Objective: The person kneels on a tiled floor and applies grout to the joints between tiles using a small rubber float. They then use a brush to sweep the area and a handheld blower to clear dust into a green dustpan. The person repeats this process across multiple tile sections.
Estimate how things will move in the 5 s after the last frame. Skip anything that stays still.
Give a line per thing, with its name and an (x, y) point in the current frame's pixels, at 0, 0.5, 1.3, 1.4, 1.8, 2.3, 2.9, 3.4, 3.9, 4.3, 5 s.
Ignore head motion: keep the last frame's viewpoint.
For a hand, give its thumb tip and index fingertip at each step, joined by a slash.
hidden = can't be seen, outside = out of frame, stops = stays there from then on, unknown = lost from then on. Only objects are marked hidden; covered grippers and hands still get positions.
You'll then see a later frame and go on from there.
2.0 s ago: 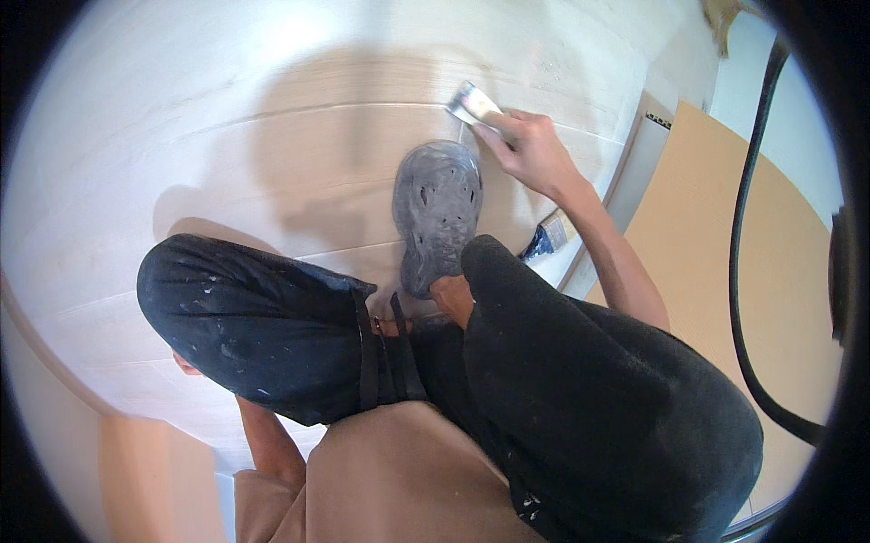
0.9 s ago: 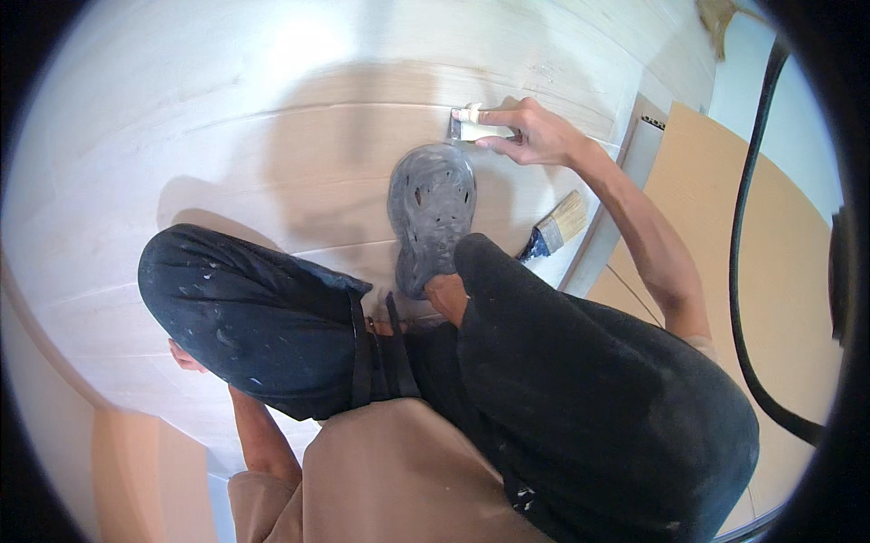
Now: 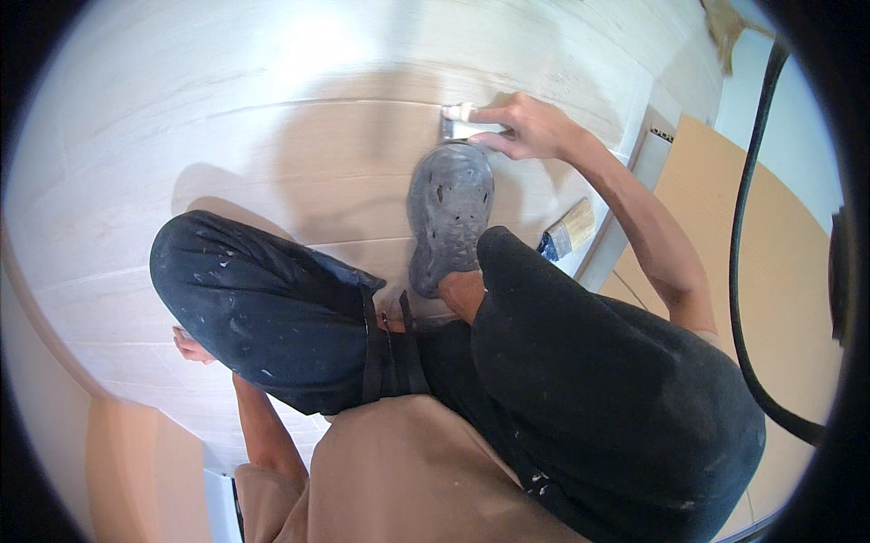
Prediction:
small cream-handled scraper: (466, 126) (380, 115) (400, 111) (394, 113) (397, 114) (393, 115) (336, 116) (346, 113) (261, 116) (224, 121) (199, 121)
right hand: (473, 141)/(464, 119) (411, 128)/(399, 106) (412, 127)/(402, 102) (409, 127)/(400, 102) (406, 127)/(396, 102) (402, 127)/(386, 106) (358, 125)/(342, 107) (349, 122)/(336, 104) (284, 124)/(273, 107) (242, 126)/(236, 108) (193, 136)/(186, 115)

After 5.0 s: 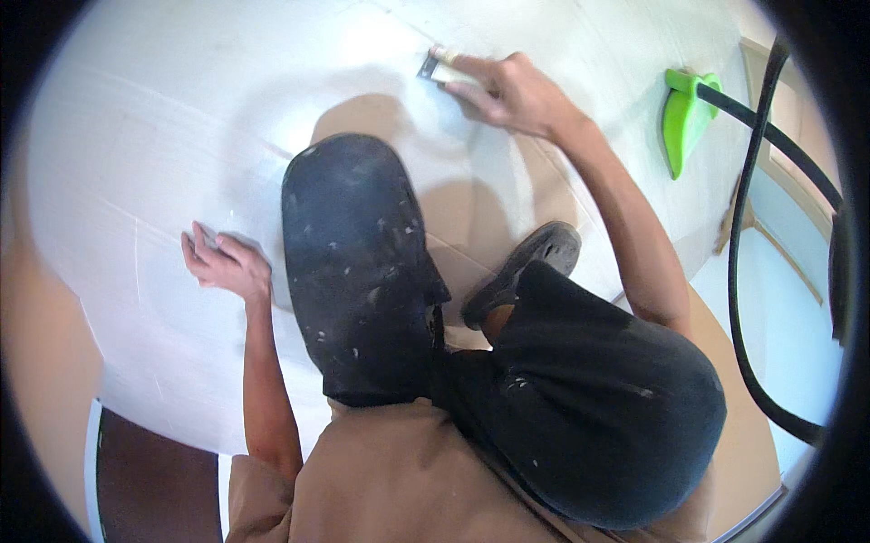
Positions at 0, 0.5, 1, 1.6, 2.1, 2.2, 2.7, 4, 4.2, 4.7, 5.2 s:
small cream-handled scraper: (442, 71) (391, 28) (334, 2) outside (564, 161) (567, 165) (527, 156) (534, 163) (528, 154) (499, 128) (472, 93)
small gray block: (211, 239) (212, 243) (222, 240) (217, 247) (202, 229) (201, 224) hidden hidden hidden (192, 235) (194, 234)
left hand: (217, 242)/(191, 229) (221, 241)/(194, 227) (229, 236)/(202, 222) (229, 235)/(203, 223) (216, 220)/(193, 211) (212, 220)/(190, 211) unknown
right hand: (434, 77)/(425, 53) (388, 49)/(385, 33) outside outside (568, 186)/(579, 157) (565, 190)/(571, 166) (535, 186)/(528, 168) (528, 180)/(525, 168) (527, 179)/(525, 170) (495, 152)/(491, 139) (475, 122)/(471, 111)

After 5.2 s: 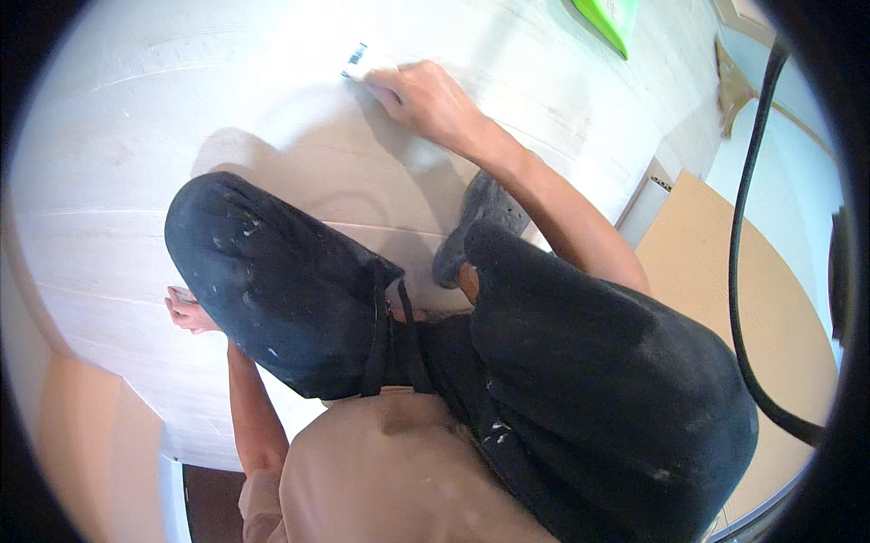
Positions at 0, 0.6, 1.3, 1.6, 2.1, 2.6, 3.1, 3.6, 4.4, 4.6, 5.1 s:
small cream-handled scraper: (367, 64) (359, 54) (242, 33) (159, 30) (144, 39) (127, 39) (126, 42) (112, 46) (89, 61) (96, 66) (82, 71)
small gray block: (182, 295) (187, 292) (193, 295) (195, 291) (207, 284) (204, 288) (204, 290) (205, 288) (212, 289) (219, 293) (228, 301)
left hand: (187, 281)/(170, 287) (193, 290)/(173, 287) (201, 288)/(177, 285) (208, 282)/(181, 279) (220, 271)/(196, 265) (216, 274)/(191, 268) (215, 277)/(192, 272) (219, 278)/(194, 272) (227, 277)/(200, 270) (233, 279)/(207, 272) (243, 289)/(215, 284)
right hand: (381, 91)/(376, 82) (358, 80)/(350, 75) (235, 54)/(239, 51) (165, 55)/(178, 47) (140, 59)/(149, 45) (135, 54)/(137, 46) (134, 55)/(136, 48) (112, 66)/(124, 54) (90, 77)/(99, 65) (89, 84)/(100, 76) (84, 89)/(89, 84)

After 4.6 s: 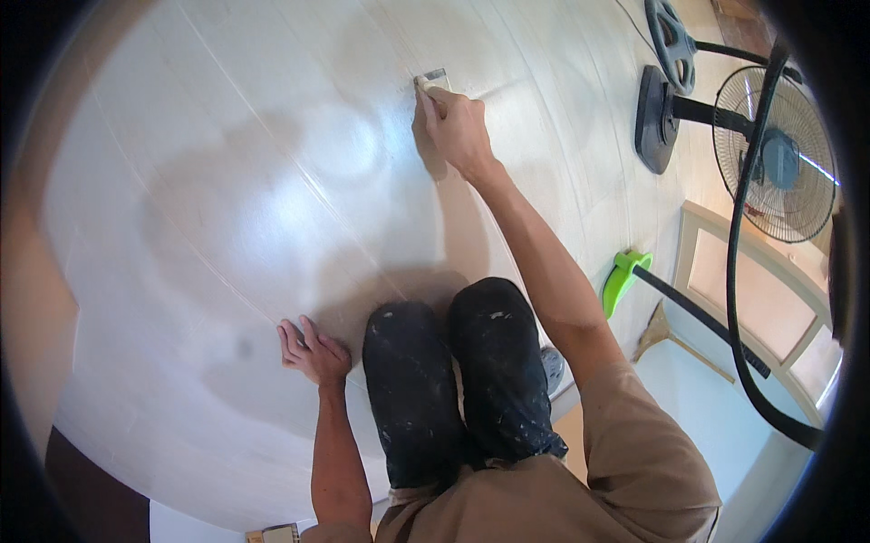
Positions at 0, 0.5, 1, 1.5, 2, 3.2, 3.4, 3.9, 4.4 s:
small cream-handled scraper: (435, 83) (417, 55) (401, 39) (376, 6) outside (470, 91) (473, 139) (459, 130) (456, 128)
small gray block: (299, 338) (306, 351) (203, 179) (208, 192) (214, 190) (212, 178) (205, 165) (205, 152) (204, 155)
left hand: (320, 335)/(301, 314) (322, 348)/(303, 329) (227, 170)/(208, 166) (237, 185)/(218, 172) (243, 191)/(223, 170) (229, 175)/(212, 162) (223, 167)/(204, 156) (218, 155)/(198, 147) (219, 156)/(198, 147)
right hand: (416, 83)/(417, 88) (406, 75)/(405, 74) (391, 54)/(392, 55) (362, 14)/(366, 22) (354, 6)/(356, 12) (462, 108)/(462, 106) (468, 159)/(467, 154) (450, 150)/(448, 148) (450, 148)/(449, 143)

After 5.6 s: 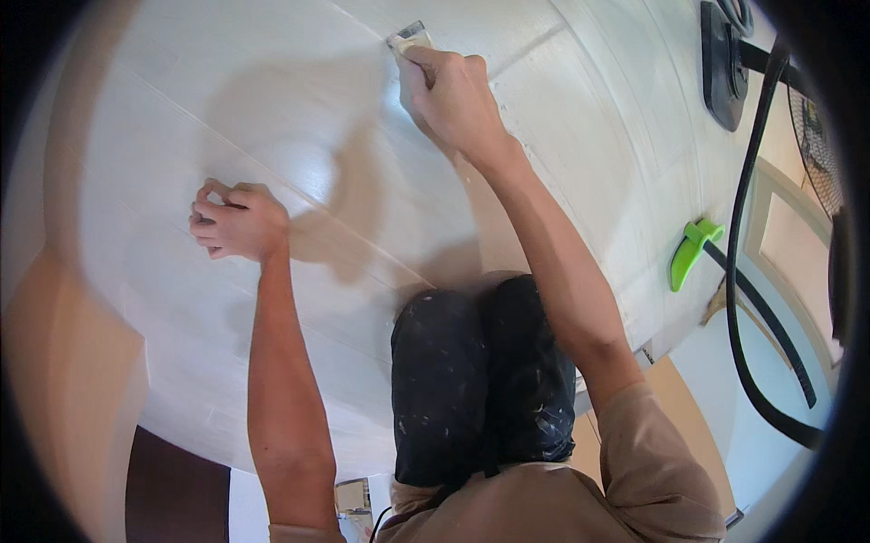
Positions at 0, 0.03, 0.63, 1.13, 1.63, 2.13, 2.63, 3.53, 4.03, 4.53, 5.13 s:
small cream-handled scraper: (413, 42) (413, 44) (370, 11) (381, 24) outside outside outside outside outside hidden hidden
small gray block: (215, 201) (214, 202) (216, 203) (217, 207) (224, 212) (222, 222) (233, 223) (244, 232) (250, 228) (257, 219) (247, 227)
left hand: (226, 195)/(203, 191) (227, 196)/(204, 192) (236, 193)/(210, 190) (239, 196)/(215, 190) (244, 202)/(221, 194) (249, 211)/(229, 205) (260, 212)/(239, 205) (266, 216)/(248, 207) (278, 217)/(256, 206) (277, 210)/(257, 198) (270, 214)/(248, 203)
right hand: (421, 78)/(413, 76) (411, 68)/(404, 68) (369, 31)/(365, 34) (377, 42)/(375, 44) outside/(306, 0) outside outside outside outside unknown

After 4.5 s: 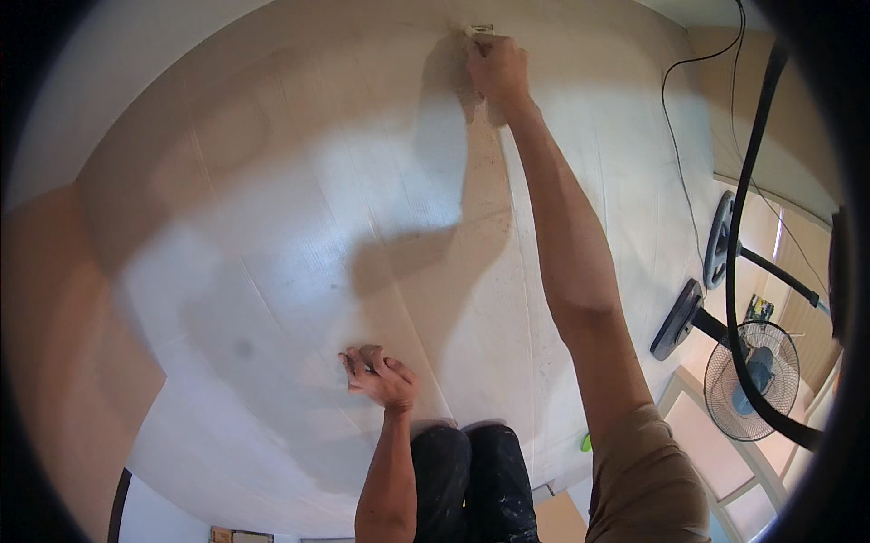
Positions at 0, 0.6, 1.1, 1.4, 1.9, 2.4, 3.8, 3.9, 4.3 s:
small cream-handled scraper: (481, 35) (518, 72) (533, 304) (533, 316) (526, 282) (514, 188) (476, 48) (481, 52) (473, 48)
small gray block: (366, 357) (357, 361) (357, 346) (353, 343) (354, 350) (357, 349) (370, 366) stops
left hand: (385, 358)/(375, 343) (380, 359)/(366, 343) (373, 347)/(357, 333) (374, 342)/(357, 328) (372, 347)/(357, 333) (381, 350)/(363, 335) (395, 366)/(384, 356) (394, 366)/(384, 356) (392, 358)/(383, 347)
right hand: (466, 43)/(468, 46) (499, 97)/(502, 88) (522, 325)/(529, 305) (523, 335)/(522, 326) (514, 298)/(508, 288) (501, 207)/(499, 202) (474, 61)/(484, 48) (477, 67)/(488, 52) (465, 58)/(468, 60)

